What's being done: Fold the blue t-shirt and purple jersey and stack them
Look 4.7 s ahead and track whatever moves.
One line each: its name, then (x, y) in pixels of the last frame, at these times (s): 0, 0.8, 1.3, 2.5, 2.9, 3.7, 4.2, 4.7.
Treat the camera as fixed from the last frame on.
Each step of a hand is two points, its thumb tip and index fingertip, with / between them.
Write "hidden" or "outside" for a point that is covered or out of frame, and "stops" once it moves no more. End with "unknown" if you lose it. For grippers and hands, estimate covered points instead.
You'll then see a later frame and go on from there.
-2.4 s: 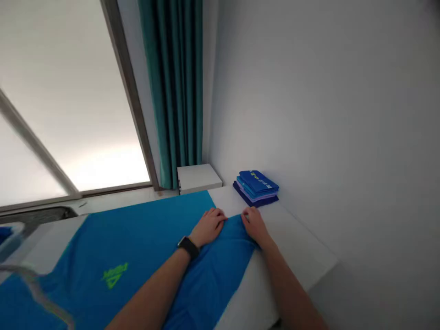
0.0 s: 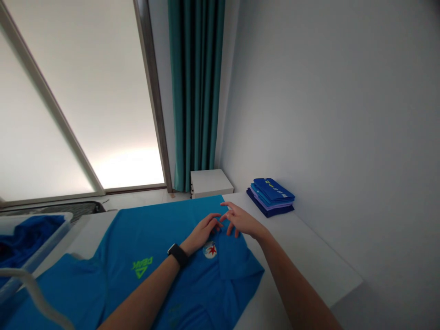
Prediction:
left hand: (217, 219)/(222, 217) (217, 221)/(220, 220) (213, 219)/(215, 214) (190, 237)/(193, 238) (190, 237)/(193, 239) (219, 290)/(216, 292) (218, 288)/(221, 289) (214, 222)/(221, 214)
right hand: (226, 216)/(220, 206) (236, 221)/(228, 220) (225, 222)/(225, 223) (226, 220)/(225, 222) (230, 219)/(224, 218) (229, 219)/(225, 217) (230, 219)/(232, 222) (228, 219)/(227, 222)

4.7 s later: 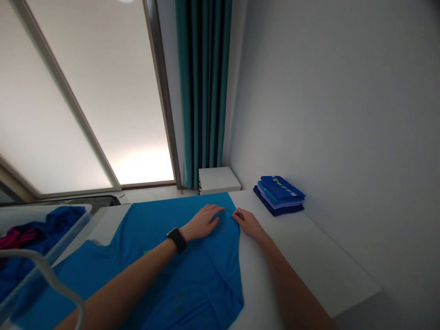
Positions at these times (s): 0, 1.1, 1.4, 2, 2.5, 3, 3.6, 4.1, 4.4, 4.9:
left hand: (219, 218)/(226, 210) (204, 221)/(207, 215) (198, 224)/(203, 224) (199, 225)/(204, 222) (200, 228)/(203, 226) (201, 231)/(204, 233) (215, 266)/(224, 248) (233, 313)/(241, 269) (228, 319)/(233, 261) (210, 260)/(215, 254)
right hand: (233, 216)/(232, 219) (236, 216)/(232, 214) (238, 215)/(234, 214) (229, 280)/(218, 264) (259, 293)/(251, 293) (263, 291)/(255, 287) (265, 286)/(258, 283) (258, 281)/(253, 273) (260, 280)/(250, 278) (262, 271)/(254, 271)

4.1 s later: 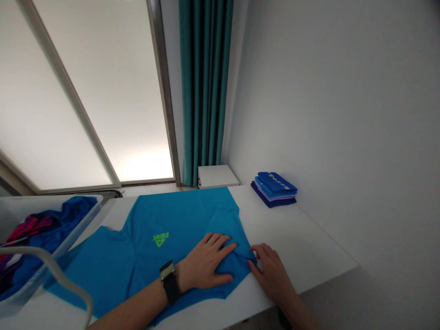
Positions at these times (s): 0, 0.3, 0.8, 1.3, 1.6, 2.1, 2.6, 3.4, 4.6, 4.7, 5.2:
left hand: (233, 281)/(240, 247) (229, 287)/(233, 242) (213, 241)/(218, 237) (208, 241)/(209, 242) (208, 240)/(209, 242) (208, 234)/(210, 235) (232, 203)/(230, 205) (241, 206)/(236, 209) (217, 221)/(219, 216) (215, 227)/(216, 224) (205, 244)/(210, 242)
right hand: (254, 259)/(250, 253) (256, 259)/(247, 258) (257, 250)/(251, 251) (264, 259)/(258, 263) (244, 230)/(237, 221) (232, 235)/(234, 220) (232, 235)/(235, 220) (231, 240)/(231, 223) (234, 237)/(231, 224) stops

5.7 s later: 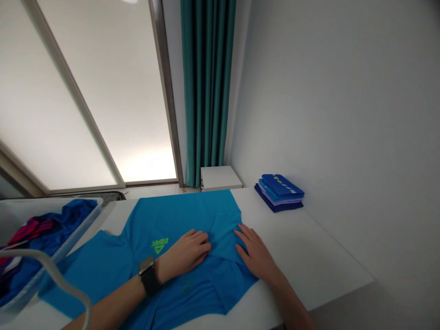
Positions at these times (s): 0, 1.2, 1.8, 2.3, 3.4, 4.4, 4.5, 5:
left hand: (206, 253)/(207, 256) (229, 219)/(232, 211) (217, 243)/(221, 224) (215, 244)/(218, 225) (225, 211)/(221, 215) (220, 212)/(220, 214) (220, 211)/(220, 214) (238, 243)/(239, 226)
right hand: (236, 245)/(234, 231) (243, 249)/(241, 232) (244, 250)/(240, 233) (224, 229)/(226, 215) (226, 232)/(228, 219) (233, 228)/(236, 214) (233, 229)/(236, 216) (243, 223)/(241, 211)

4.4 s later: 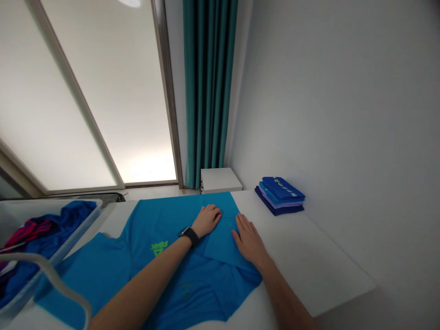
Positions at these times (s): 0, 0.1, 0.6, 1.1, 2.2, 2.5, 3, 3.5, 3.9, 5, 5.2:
left hand: (221, 215)/(221, 216) (220, 214)/(220, 216) (238, 247)/(240, 229) (228, 242)/(229, 224) (244, 290)/(242, 250) (246, 303)/(248, 260) outside/(251, 297) (208, 272)/(215, 268) (198, 264)/(205, 266) stops
right hand: (233, 231)/(236, 217) (233, 232)/(237, 218) (244, 226)/(241, 213) (231, 237)/(231, 222) (245, 266)/(237, 238) (245, 251)/(238, 237) (243, 249)/(235, 235) (223, 269)/(224, 243) (252, 236)/(249, 223) (215, 235)/(219, 219) (209, 234)/(214, 218)

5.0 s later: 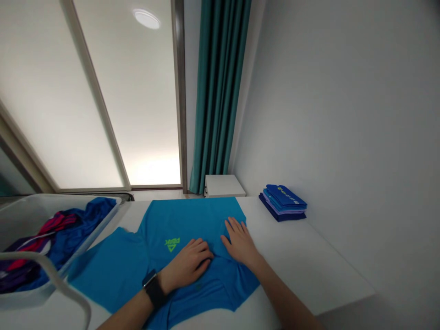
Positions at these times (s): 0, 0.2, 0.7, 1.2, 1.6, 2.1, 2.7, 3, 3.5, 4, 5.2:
left hand: (208, 261)/(213, 263) (208, 262)/(214, 263) (186, 250)/(192, 248) (157, 239)/(163, 238) (129, 248)/(137, 246) (77, 290)/(90, 289) (66, 290)/(79, 292) (68, 291)/(81, 285) (113, 277)/(122, 261) (115, 277)/(118, 272) (134, 219)/(143, 217)
right hand: (223, 236)/(226, 221) (217, 234)/(221, 221) (203, 240)/(207, 224) (176, 256)/(171, 243) (176, 255)/(171, 245) (103, 251)/(89, 258) (79, 272)/(81, 268) (101, 259)/(98, 259) (148, 248)/(137, 250) (124, 232)/(121, 234) (160, 220)/(160, 216)

